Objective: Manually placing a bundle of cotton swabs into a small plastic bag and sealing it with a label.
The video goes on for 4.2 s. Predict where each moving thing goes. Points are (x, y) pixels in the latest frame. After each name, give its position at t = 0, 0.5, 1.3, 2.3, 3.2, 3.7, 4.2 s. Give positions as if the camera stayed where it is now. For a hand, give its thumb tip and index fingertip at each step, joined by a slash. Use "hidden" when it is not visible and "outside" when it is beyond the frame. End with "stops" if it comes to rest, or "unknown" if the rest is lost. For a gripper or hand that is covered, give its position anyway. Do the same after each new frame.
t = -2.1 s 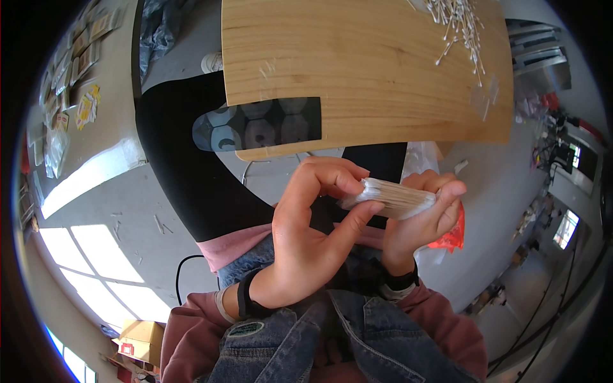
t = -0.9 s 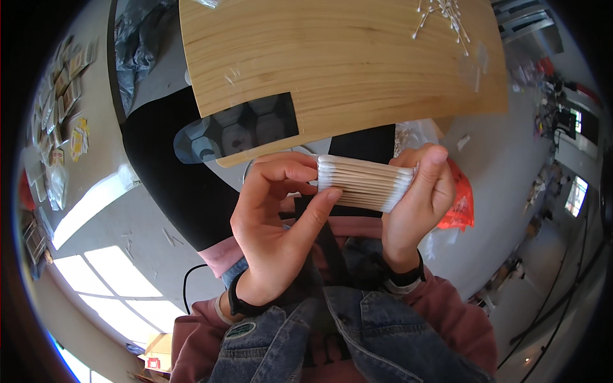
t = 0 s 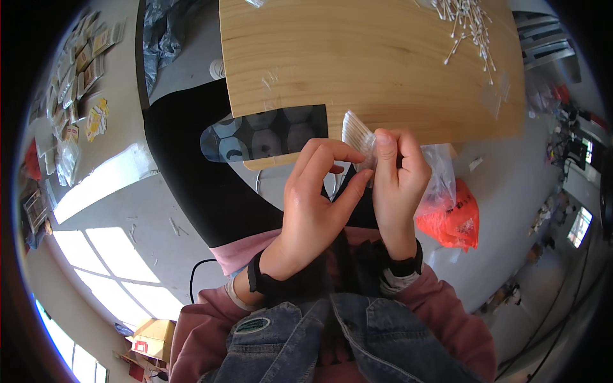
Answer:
small clear bag of cotton swabs: (359, 140) (356, 136) (353, 141) (364, 144) (349, 166) (350, 168) (329, 178)
left hand: (364, 175)/(356, 159) (341, 154)/(335, 150) (360, 171)/(354, 163) (364, 168)/(354, 157) (331, 165)/(293, 137) (327, 167)/(291, 141) (308, 133)/(311, 122)
right hand: (381, 129)/(379, 144) (353, 155)/(353, 147) (371, 170)/(371, 155) (393, 149)/(406, 131) (403, 171)/(414, 163) (395, 173)/(409, 162) (371, 186)/(381, 173)

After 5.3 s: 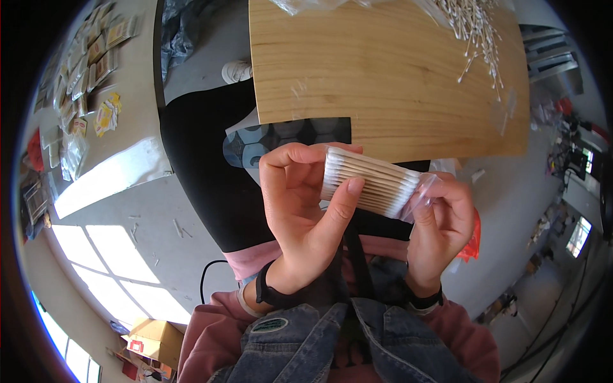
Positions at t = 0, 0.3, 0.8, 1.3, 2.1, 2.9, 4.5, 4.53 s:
small clear bag of cotton swabs: (374, 185) (363, 193) (359, 197) (359, 203) (367, 208) (371, 218) stops
left hand: (359, 184)/(315, 151) (332, 134)/(331, 136) (328, 124)/(342, 164) (333, 127)/(346, 169) (344, 141)/(341, 176) (373, 147)/(370, 189) (363, 161)/(348, 182) (363, 160)/(348, 182)
right hand: (418, 197)/(427, 188) (400, 206)/(410, 195) (387, 207)/(398, 196) (391, 207)/(400, 194) (394, 215)/(403, 205) (403, 207)/(406, 199) (394, 221)/(412, 217) (394, 221)/(412, 217)

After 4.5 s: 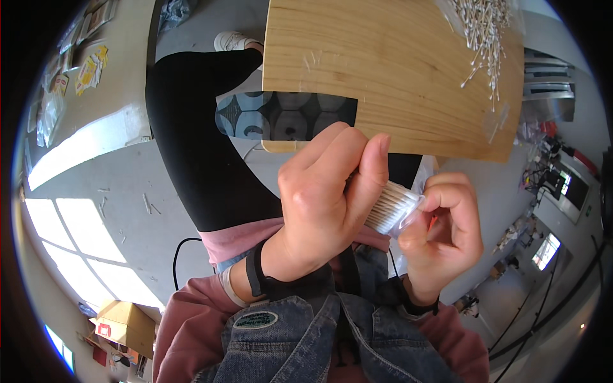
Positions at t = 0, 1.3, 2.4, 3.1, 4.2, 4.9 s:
small clear bag of cotton swabs: (386, 204) (373, 193) (372, 194) (364, 210) (373, 198) (392, 191)
single cotton swab: hidden (420, 205) (432, 213) (418, 251) (424, 220) hidden
left hand: (383, 141)/(363, 163) (357, 115)/(348, 151) (354, 112)/(349, 153) (362, 112)/(371, 174) (352, 109)/(355, 157) (399, 197)/(368, 92)
right hand: (402, 208)/(422, 205) (417, 214)/(441, 207) (462, 235)/(472, 218) (433, 278)/(470, 276) (434, 242)/(467, 235) (443, 207)/(461, 201)

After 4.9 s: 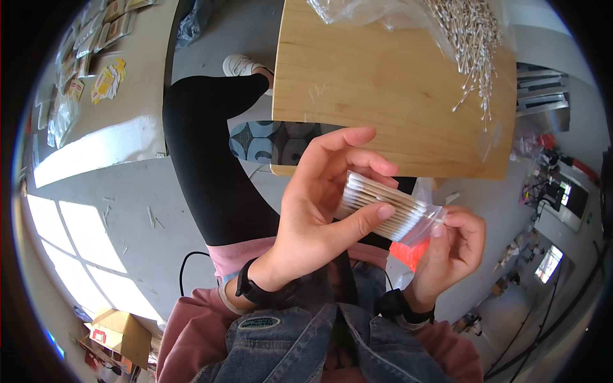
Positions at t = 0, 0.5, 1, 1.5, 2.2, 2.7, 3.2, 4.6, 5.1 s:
small clear bag of cotton swabs: (385, 209) (387, 203) (385, 201) (392, 201) (401, 209) (385, 177) (394, 159) (394, 157) (403, 152)
left hand: (390, 213)/(365, 125) (382, 205)/(373, 142) (382, 204)/(379, 142) (390, 211)/(389, 150) (383, 220)/(385, 142) (386, 176)/(357, 115) (377, 170)/(375, 145) (379, 152)/(387, 139) (390, 156)/(400, 145)
right hand: (432, 223)/(449, 217) (433, 220)/(447, 215) (424, 221)/(431, 210) (415, 215)/(419, 192) (412, 201)/(406, 185) (412, 197)/(418, 188) (419, 169)/(423, 150) (393, 151)/(393, 141) (405, 156)/(409, 148)

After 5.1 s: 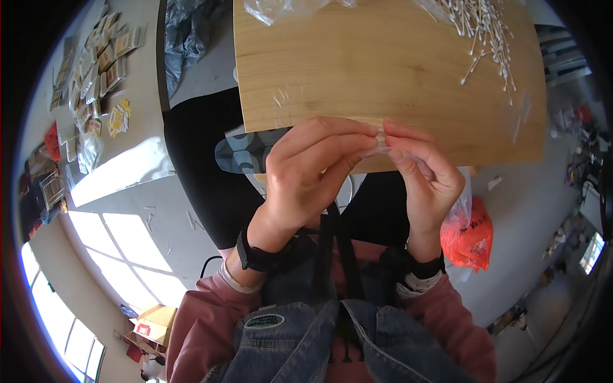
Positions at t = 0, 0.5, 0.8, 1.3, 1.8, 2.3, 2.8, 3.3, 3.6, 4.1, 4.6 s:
small clear bag of cotton swabs: (380, 143) (384, 145) (352, 169) (342, 194) (345, 204) (344, 204) (340, 207) (345, 224) (348, 232) (352, 243) (358, 245)
left hand: (364, 150)/(369, 137) (365, 168)/(346, 116) (335, 179)/(321, 153) (336, 204)/(325, 167) (336, 214)/(315, 168) (326, 210)/(306, 186) (330, 214)/(310, 192) (331, 232)/(325, 211) (342, 264)/(331, 203) (356, 284)/(343, 196) (357, 281)/(346, 202)
right hand: (388, 146)/(390, 137) (420, 151)/(413, 140) (408, 161)/(390, 152) (407, 163)/(396, 178) (402, 172)/(399, 185) (403, 177)/(400, 187) (404, 186)/(400, 195) (390, 231)/(402, 216) (426, 207)/(407, 207) (377, 166)/(348, 191) (382, 166)/(359, 192)

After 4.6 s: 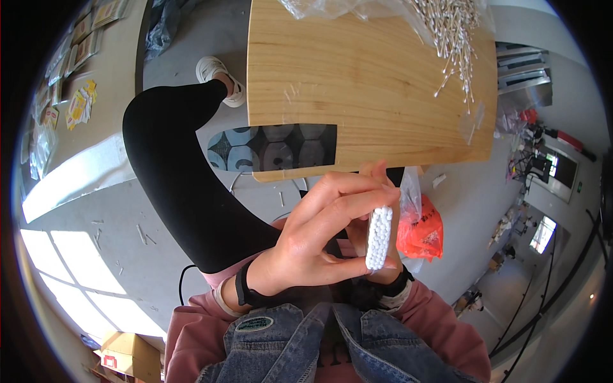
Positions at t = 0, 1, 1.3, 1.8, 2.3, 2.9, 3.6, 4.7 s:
left hand: (386, 265)/(391, 192) (386, 243)/(394, 187) (386, 241)/(394, 185) (399, 278)/(388, 187) (366, 233)/(380, 195) (380, 270)/(372, 193) (391, 263)/(380, 203) (387, 280)/(373, 216)
right hand: (383, 165)/(364, 189) (399, 172)/(376, 198) (405, 175)/(374, 198) (393, 166)/(369, 194) (377, 169)/(363, 196) (383, 165)/(364, 189) (385, 165)/(364, 195) (400, 164)/(378, 193)

